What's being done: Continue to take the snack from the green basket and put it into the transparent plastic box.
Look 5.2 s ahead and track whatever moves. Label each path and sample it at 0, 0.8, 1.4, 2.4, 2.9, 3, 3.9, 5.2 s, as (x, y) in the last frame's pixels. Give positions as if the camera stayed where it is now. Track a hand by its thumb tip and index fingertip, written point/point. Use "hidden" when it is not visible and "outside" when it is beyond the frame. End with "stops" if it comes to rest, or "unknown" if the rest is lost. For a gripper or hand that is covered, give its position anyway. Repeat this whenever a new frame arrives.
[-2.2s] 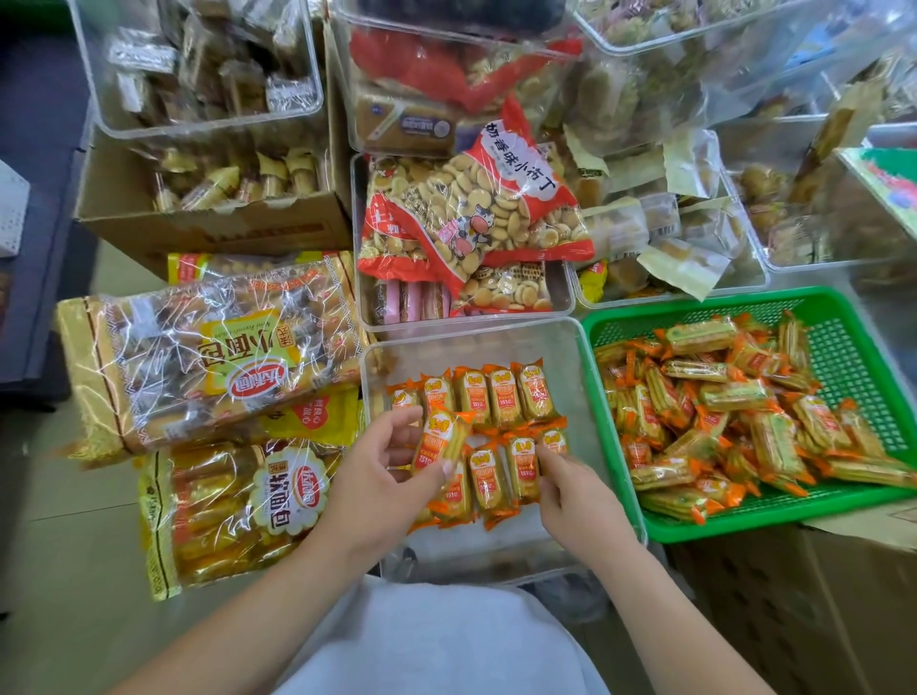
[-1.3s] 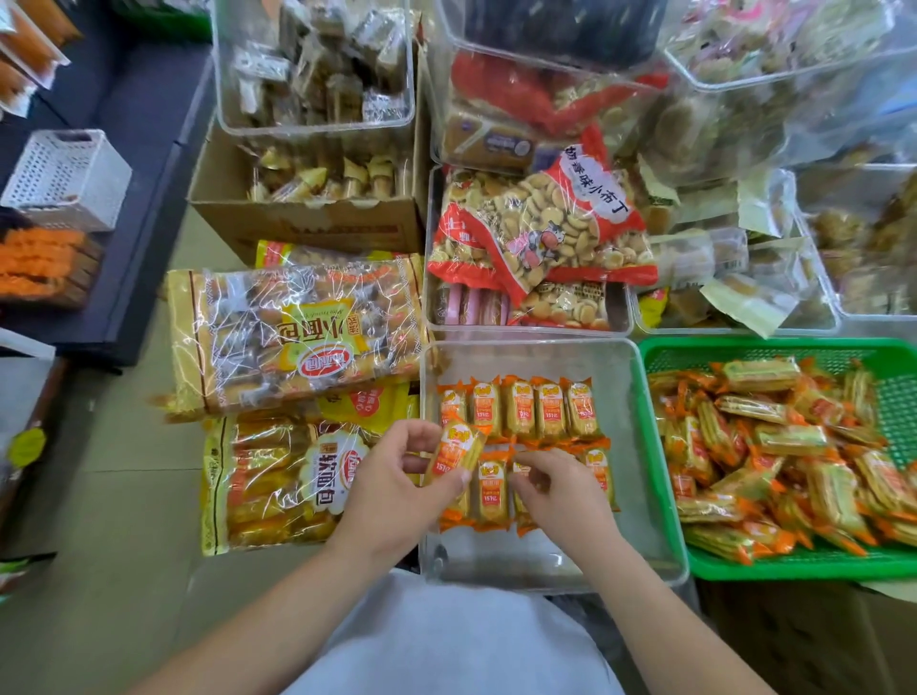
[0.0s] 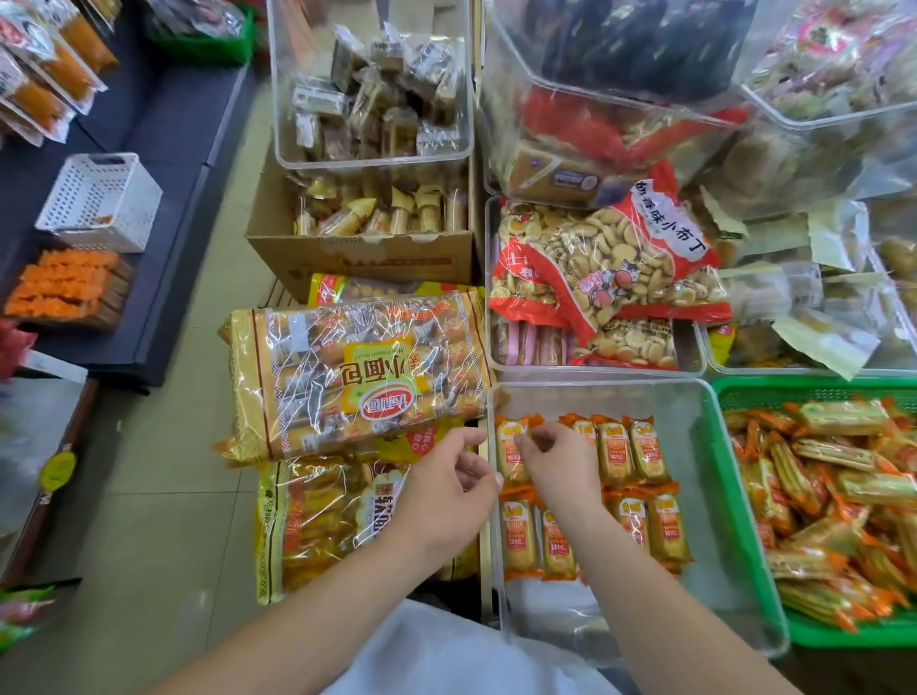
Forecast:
handful of orange-wrapped snacks: hidden hidden hidden (881, 486) (880, 490) (887, 490) outside (739, 440)
left hand: (496, 470)/(488, 431) (780, 600)/(777, 577) (874, 518)/(837, 470) (892, 531)/(858, 442) (894, 528)/(832, 448) (911, 525)/(836, 452) outside/(898, 447) (772, 490)/(735, 387)
right hand: (521, 431)/(525, 435) (835, 593)/(830, 584) outside outside outside outside outside (814, 496)/(832, 455)

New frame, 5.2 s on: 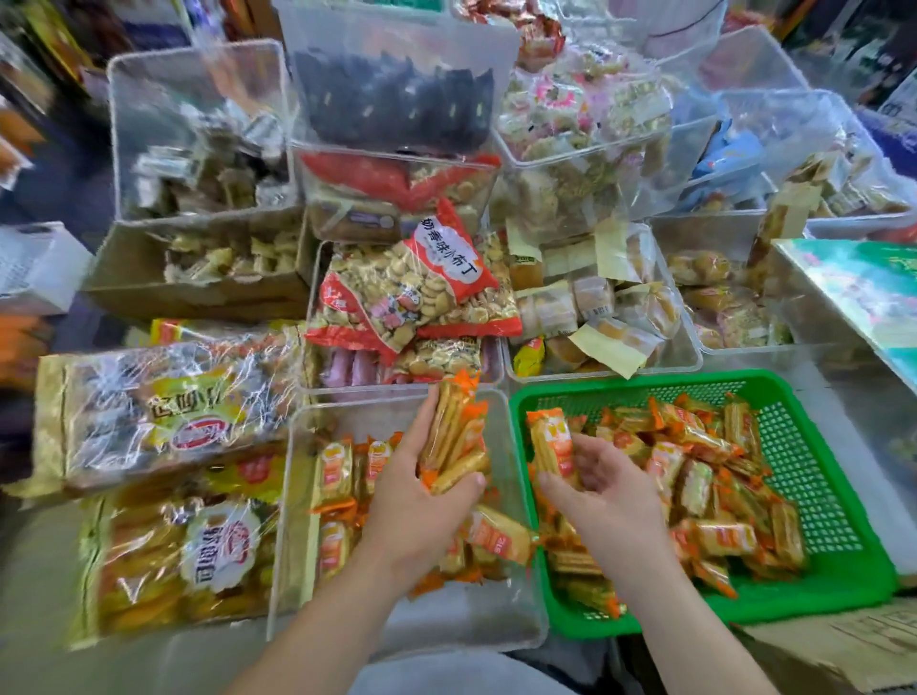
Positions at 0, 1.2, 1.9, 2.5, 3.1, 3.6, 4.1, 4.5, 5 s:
handful of orange-wrapped snacks: (453, 434) (202, 470) (200, 453) (208, 443) (277, 455) (314, 494) (316, 483) (343, 483) (354, 504)
orange-wrapped snack cake: (552, 446) (372, 477) (366, 463) stops
orange-wrapped snack cake: (497, 535) (197, 579) (222, 533) (234, 524) (413, 481) (402, 460) (383, 455) stops
left hand: (478, 477)/(439, 386) (223, 509)/(174, 418) (234, 476)/(162, 399) (238, 472)/(174, 396) (306, 482)/(249, 406) (330, 542)/(308, 454) (337, 525)/(308, 441) (367, 517)/(338, 438) (366, 525)/(347, 453)
right hand: (536, 482)/(554, 443) (355, 507)/(387, 481) (348, 468)/(385, 452) (369, 448)/(390, 441) (422, 497)/(445, 479) (405, 466)/(420, 478) (398, 450)/(407, 455) (366, 509)/(374, 500) (399, 490)/(410, 485)

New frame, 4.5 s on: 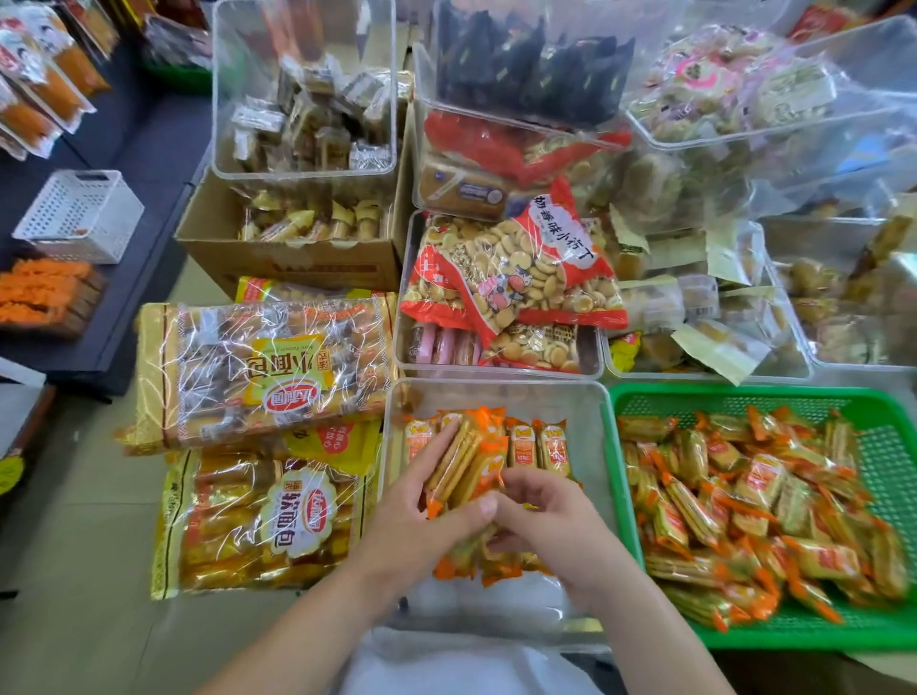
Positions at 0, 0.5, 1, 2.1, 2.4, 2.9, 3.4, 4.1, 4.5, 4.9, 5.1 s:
handful of orange-wrapped snacks: (466, 466) (477, 489) (451, 472) (454, 438) (447, 443) (447, 446) (498, 459) (465, 450) (466, 452) (395, 469) (351, 491)
orange-wrapped snack cake: hidden (522, 518) (515, 506) (556, 452) (529, 452) (523, 445) stops
orange-wrapped snack cake: hidden hidden hidden hidden hidden hidden (541, 485) (556, 444) stops
orange-wrapped snack cake: hidden hidden hidden hidden hidden hidden hidden hidden (486, 451) (483, 492) (456, 523)
left hand: (498, 504)/(460, 418) (492, 511)/(474, 435) (477, 486)/(439, 425) (473, 456)/(444, 398) (467, 464)/(439, 401) (473, 468)/(440, 414) (504, 479)/(498, 423) (474, 478)/(460, 421) (478, 468)/(455, 418) (409, 470)/(408, 441) (360, 493)/(368, 487)
right hand: (483, 495)/(484, 485) (522, 478)/(536, 474) (514, 502)/(517, 472) (553, 446)/(559, 411) (529, 428)/(543, 415) (545, 415)/(555, 402) (545, 464)/(553, 463) (562, 439)/(566, 445) (514, 431)/(513, 439) (488, 482)/(508, 487) (456, 508)/(478, 509)

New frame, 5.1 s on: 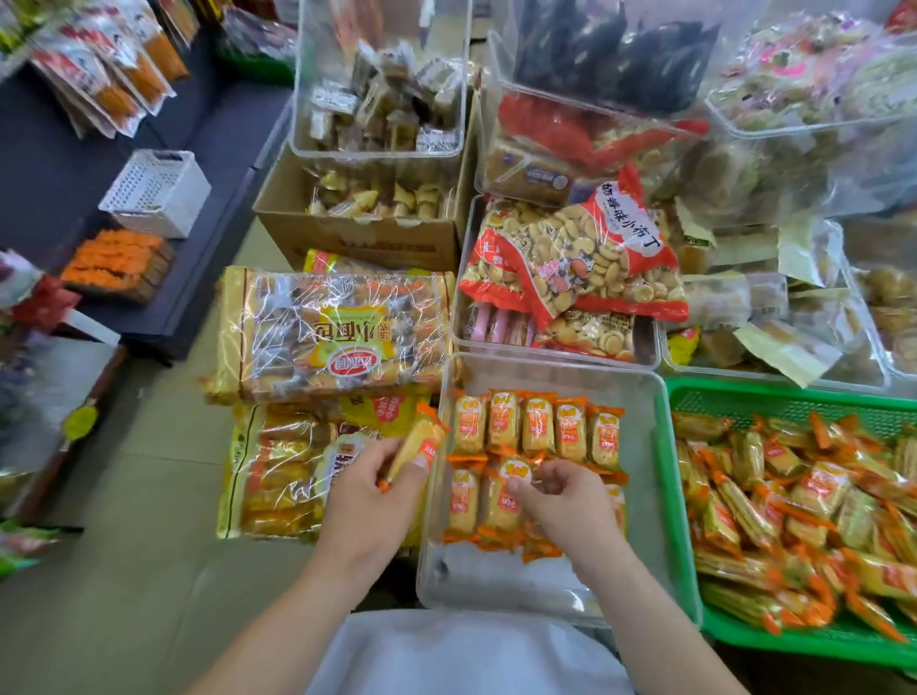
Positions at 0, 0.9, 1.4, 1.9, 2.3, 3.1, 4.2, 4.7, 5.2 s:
handful of orange-wrapped snacks: (414, 449) (460, 510) (511, 506) (497, 499) hidden hidden hidden hidden hidden
orange-wrapped snack cake: (506, 494) (465, 492) stops
handful of orange-wrapped snacks: hidden hidden hidden hidden hidden (768, 493) (851, 464) (839, 479) (721, 446)
orange-wrapped snack cake: hidden hidden hidden hidden hidden hidden hidden (892, 488) (818, 495)
left hand: (422, 451)/(429, 447) (455, 515)/(461, 469) (462, 471)/(460, 429) (474, 493)/(482, 466) (656, 522)/(654, 492) (764, 527)/(759, 464) (887, 527)/(848, 419) (798, 503)/(827, 443) (707, 451)/(720, 405)
right hand: (507, 480)/(527, 484) (493, 500)/(487, 447) (508, 500)/(527, 506) (511, 478)/(519, 495) (699, 505)/(704, 492) (807, 466)/(842, 454) (874, 471)/outside (874, 480)/(907, 454) (792, 486)/(824, 456)

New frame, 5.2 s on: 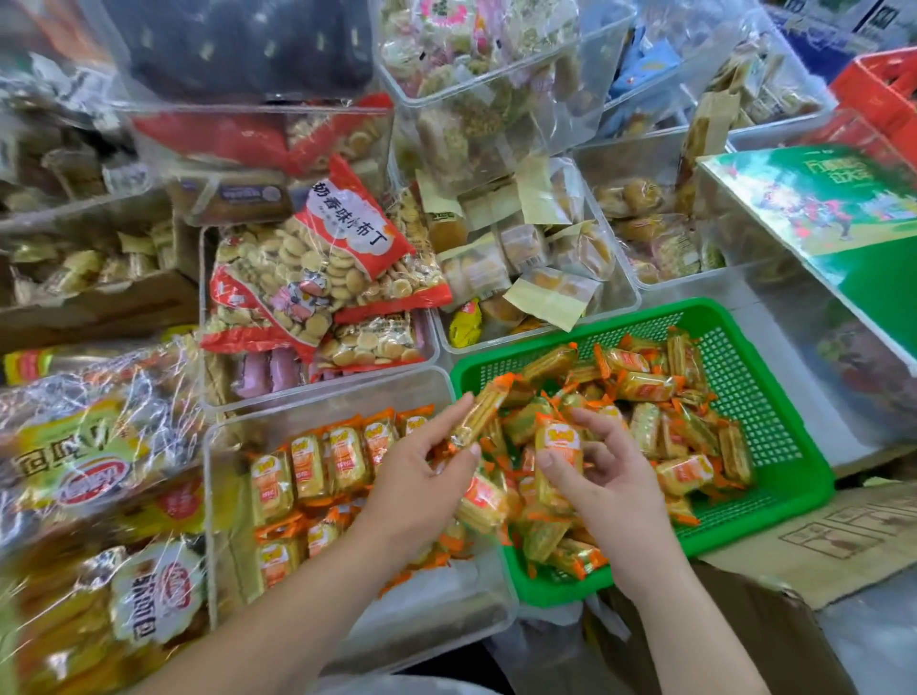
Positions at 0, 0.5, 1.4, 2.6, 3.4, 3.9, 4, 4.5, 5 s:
handful of orange-wrapped snacks: (480, 437) (241, 560) (272, 565) (278, 604) (283, 563) (320, 552) (304, 546) (278, 569) (263, 571)
orange-wrapped snack cake: (557, 461) (396, 541) (316, 563) (316, 563) hidden hidden hidden hidden hidden
orange-wrapped snack cake: hidden hidden hidden (378, 519) (399, 529) stops
orange-wrapped snack cake: (481, 503) (247, 644) (249, 662) (278, 630) (290, 574) (361, 548) (399, 539) (425, 516) (426, 511)
left hand: (469, 448)/(470, 395) (243, 574)/(236, 514) (265, 578)/(275, 511) (287, 556)/(290, 509) (268, 509)/(268, 474) (310, 489)/(330, 483) (304, 509)/(316, 479) (283, 540)/(272, 497) (267, 539)/(258, 495)
right hand: (539, 459)/(566, 414) (390, 549)/(407, 525) (343, 502)/(338, 518) (379, 511)/(385, 501) (404, 514)/(418, 504) (371, 552)/(383, 532) (402, 540)/(420, 538) (429, 513)/(449, 521) (435, 513)/(446, 520)

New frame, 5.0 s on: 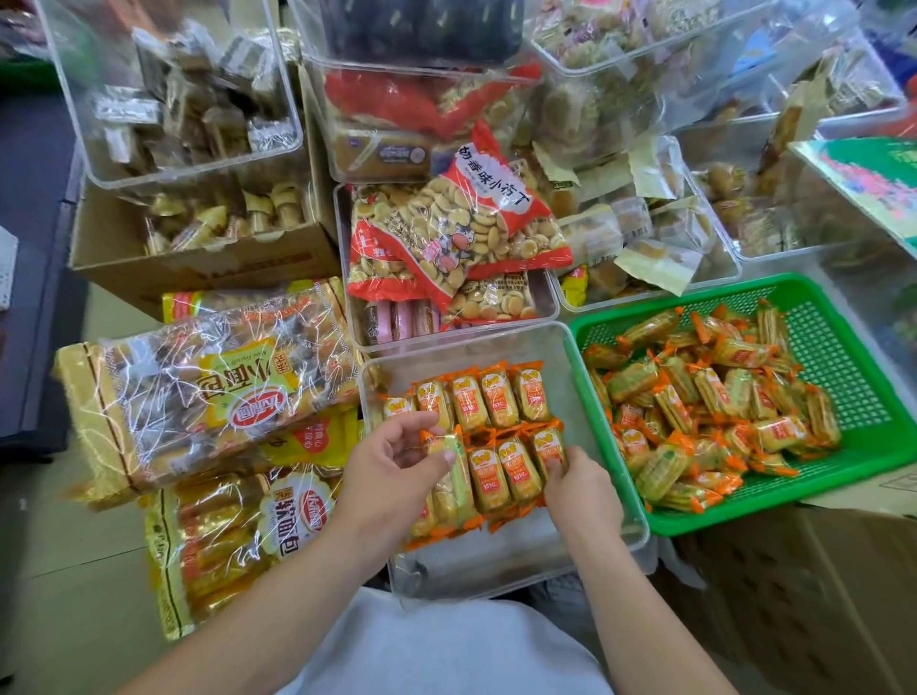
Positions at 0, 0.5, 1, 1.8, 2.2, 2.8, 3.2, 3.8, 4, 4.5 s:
handful of orange-wrapped snacks: (450, 479) (443, 469) (416, 438) (402, 421) stops
handful of orange-wrapped snacks: hidden hidden hidden hidden hidden (682, 382) (682, 382) (676, 359) stops
left hand: (453, 452)/(441, 415) (445, 442)/(428, 401) (419, 447)/(413, 420) (338, 454)/(317, 416) (362, 453)/(356, 422) (650, 448)/(637, 425) (696, 465)/(662, 401) (671, 386)/(622, 330) (684, 388)/(646, 331) (714, 353)/(665, 324)
right hand: (557, 454)/(562, 463) (457, 460)/(460, 440) (434, 449)/(418, 431) (396, 406)/(418, 398) (402, 401)/(412, 404) (688, 438)/(690, 428) (738, 422)/(767, 386) (706, 334)/(744, 310) (708, 336)/(735, 312) (702, 371)/(690, 319)

